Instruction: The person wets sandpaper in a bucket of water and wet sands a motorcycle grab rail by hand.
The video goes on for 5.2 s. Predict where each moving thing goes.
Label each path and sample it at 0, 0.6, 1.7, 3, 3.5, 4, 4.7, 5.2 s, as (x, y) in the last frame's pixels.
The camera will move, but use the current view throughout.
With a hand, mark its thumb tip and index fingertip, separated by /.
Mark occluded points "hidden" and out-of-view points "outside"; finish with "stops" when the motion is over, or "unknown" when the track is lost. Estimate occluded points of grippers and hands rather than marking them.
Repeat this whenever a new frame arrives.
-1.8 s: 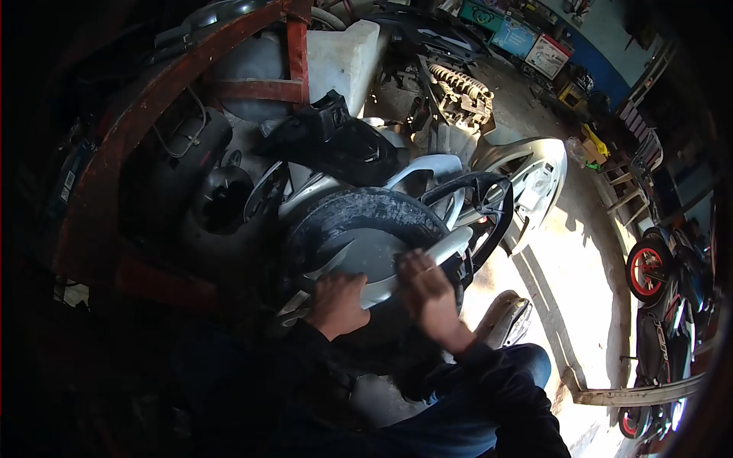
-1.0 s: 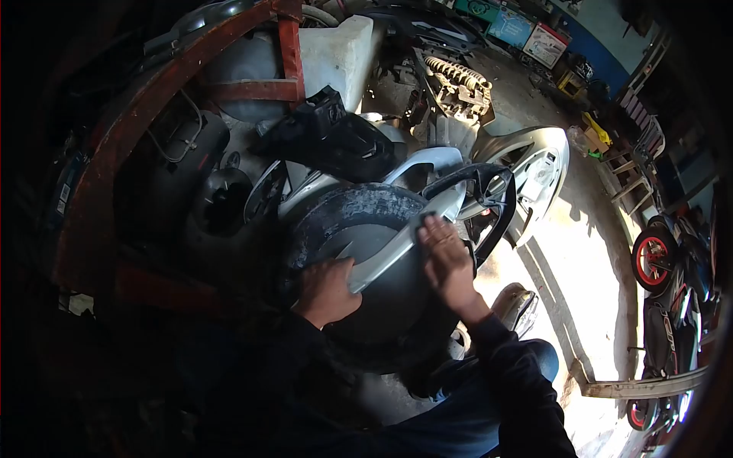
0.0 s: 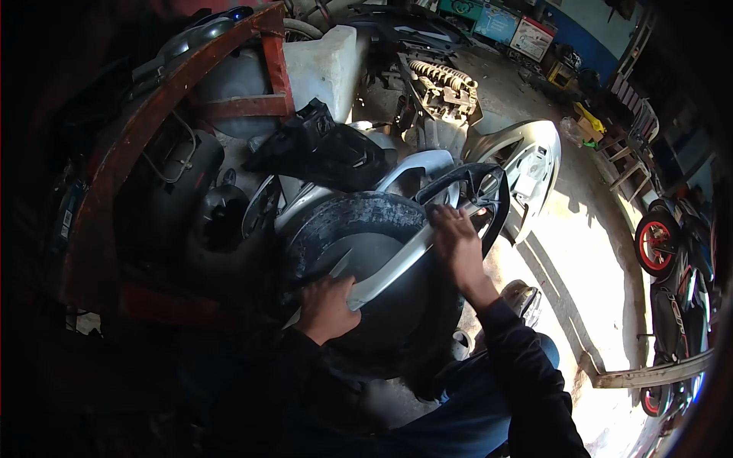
silver motorcycle grab rail: (396, 264) (405, 265) (389, 274) (388, 251) (394, 251) (395, 266) (387, 275) (404, 260)
small dark sandpaper piece: (434, 213) (449, 215) (425, 229) (367, 272) (368, 274) (436, 217) (408, 242) (451, 212)
right hand: (437, 231)/(435, 212) (452, 228)/(452, 212) (430, 248)/(426, 233) (390, 300)/(377, 273) (387, 312)/(372, 283) (425, 256)/(427, 230) (412, 276)/(409, 250) (458, 223)/(453, 214)

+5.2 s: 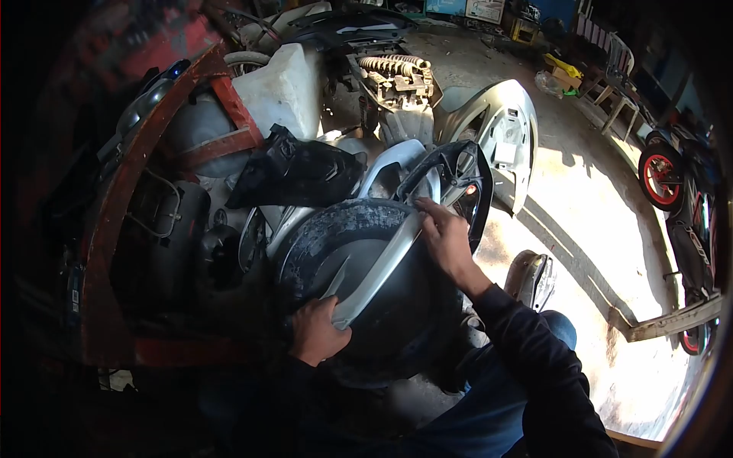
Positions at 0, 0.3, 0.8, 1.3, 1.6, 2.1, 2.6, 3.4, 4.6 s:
silver motorcycle grab rail: (383, 264) (381, 261) (380, 262) (382, 261) (383, 261) (370, 261) (371, 288) (362, 269) (377, 244)
small dark sandpaper piece: (417, 205) (416, 207) (410, 211) (413, 205) (420, 200) (390, 226) (376, 253) (368, 242) (350, 260)
right hand: (426, 216)/(421, 207) (424, 229)/(421, 210) (419, 223)/(411, 205) (424, 225)/(417, 206) (427, 225)/(420, 203) (404, 259)/(392, 233) (385, 286)/(375, 262) (385, 265)/(370, 239) (376, 284)/(361, 260)

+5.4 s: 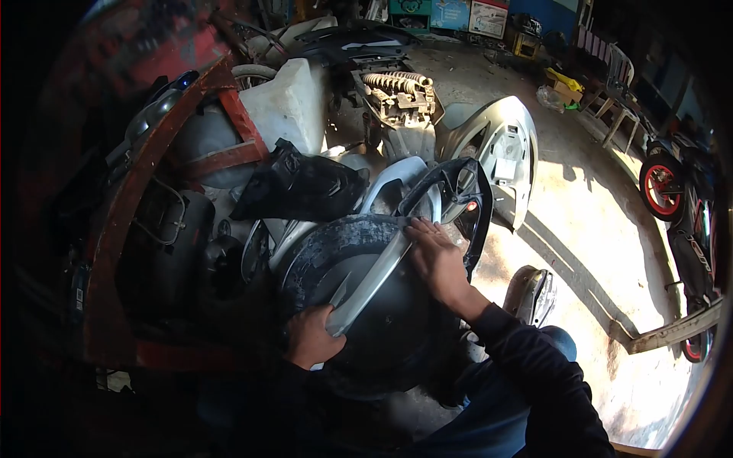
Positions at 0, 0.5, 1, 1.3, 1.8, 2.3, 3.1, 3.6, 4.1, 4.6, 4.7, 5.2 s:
silver motorcycle grab rail: (380, 269) (379, 276) (383, 276) (385, 280) (383, 277) (365, 278) (367, 270) (374, 267) (378, 267) (384, 271) stops
small dark sandpaper piece: (408, 227) (413, 217) (413, 219) (411, 225) (339, 312) (378, 248) (346, 296) (403, 216) (408, 225) (412, 230) (424, 217) (422, 219)
right hand: (417, 242)/(413, 225) (424, 233)/(419, 222) (422, 235)/(412, 219) (413, 242)/(410, 225) (357, 338)/(341, 319) (389, 277)/(376, 251) (381, 313)/(355, 291) (415, 241)/(404, 221) (419, 247)/(408, 227) (417, 251)/(413, 232) (432, 234)/(430, 217) (428, 239)/(423, 218)

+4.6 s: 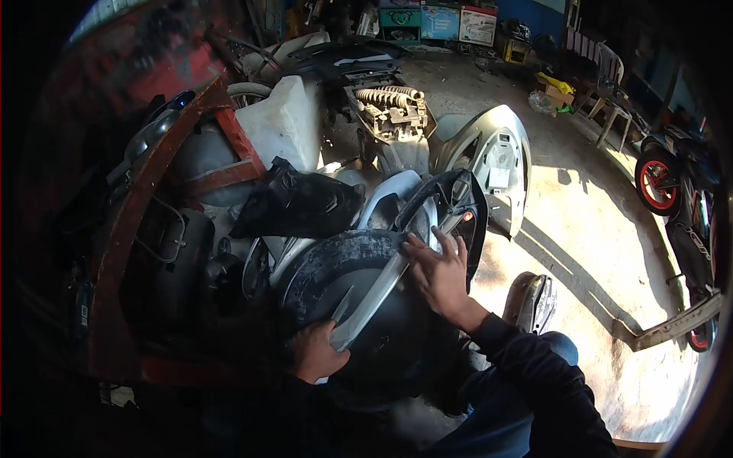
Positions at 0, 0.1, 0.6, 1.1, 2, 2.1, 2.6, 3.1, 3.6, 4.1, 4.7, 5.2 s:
silver motorcycle grab rail: (381, 285) (384, 285) (381, 281) (370, 279) (382, 291) (384, 289) (371, 288) (374, 284) (373, 294) (367, 307) (388, 282) (376, 280)
small dark sandpaper piece: (407, 244) (418, 231) (417, 233) (402, 226) (406, 246) (416, 240) (385, 264) (359, 308) (400, 242) (367, 291) (426, 233) (432, 227)
right hand: (413, 264)/(408, 246) (427, 247)/(425, 230) (423, 252)/(418, 231) (411, 252)/(402, 223) (415, 270)/(406, 247) (418, 263)/(411, 240) (402, 291)/(386, 267) (380, 337)/(353, 317) (412, 265)/(401, 243) (384, 315)/(366, 297) (433, 241)/(429, 231) (439, 239)/(434, 230)

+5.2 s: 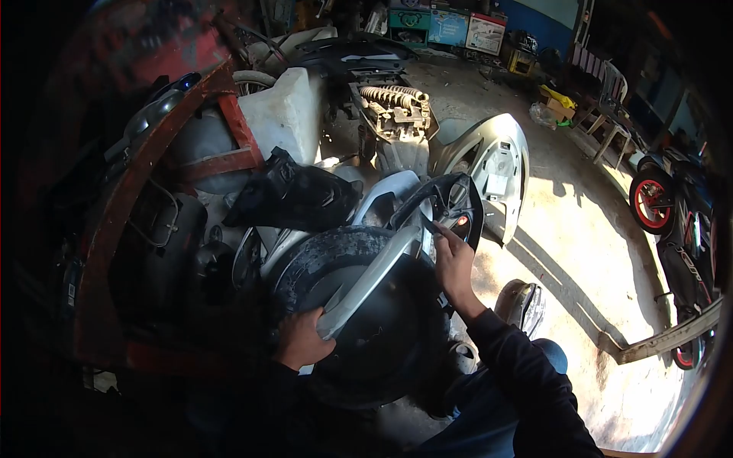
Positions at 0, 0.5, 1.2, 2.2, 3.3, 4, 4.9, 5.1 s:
silver motorcycle grab rail: (371, 276) (377, 282) (373, 285) (348, 297) (339, 272) (343, 275) (338, 271) (336, 270)
small dark sandpaper piece: (431, 227) (408, 240) (413, 234) (339, 292) (348, 256) (360, 247) (366, 213) (366, 211)
left hand: (331, 338)/(324, 317) (333, 341)/(327, 318) (332, 338)/(326, 316) (330, 334)/(322, 315) (320, 324)/(313, 306) stops
right hand: (437, 239)/(432, 230) (415, 262)/(409, 241) (420, 253)/(413, 235) (358, 311)/(343, 290) (365, 290)/(348, 264) (373, 279)/(358, 252) (381, 236)/(371, 213) (381, 235)/(369, 212)

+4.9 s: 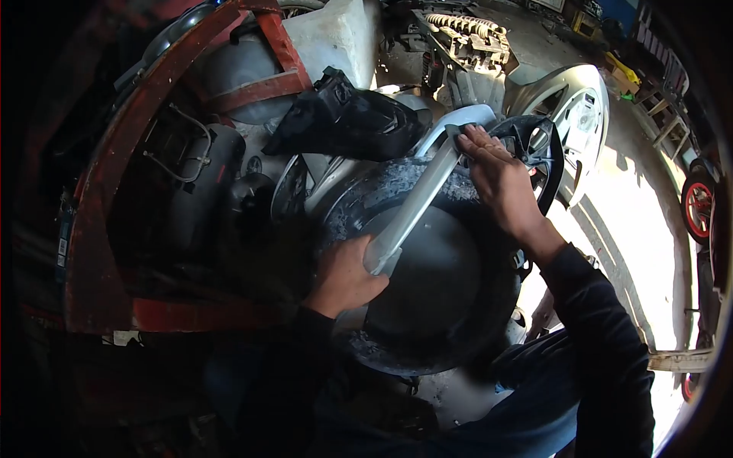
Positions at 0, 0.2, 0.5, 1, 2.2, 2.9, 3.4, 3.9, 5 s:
silver motorcycle grab rail: (411, 208) (408, 207) (405, 214) (410, 205) (429, 232) (436, 216) (438, 226) (450, 231) (441, 219)
small dark sandpaper piece: (458, 136) (458, 133) (446, 165) (457, 141) (452, 176) (417, 235) (470, 171) (489, 168) (401, 249)
left hand: (384, 274)/(377, 252) (382, 275)/(375, 248) (380, 274)/(374, 249) (377, 267)/(373, 244) (397, 287)/(390, 254) (397, 286)/(391, 253) (398, 284)/(390, 253) (400, 291)/(398, 258) (397, 284)/(381, 261)
right hand: (474, 168)/(464, 137) (475, 167)/(462, 135) (459, 209)/(442, 173) (468, 179)/(457, 145) (470, 212)/(456, 176) (439, 277)/(418, 248) (483, 205)/(471, 173) (500, 183)/(493, 166) (421, 286)/(404, 262)

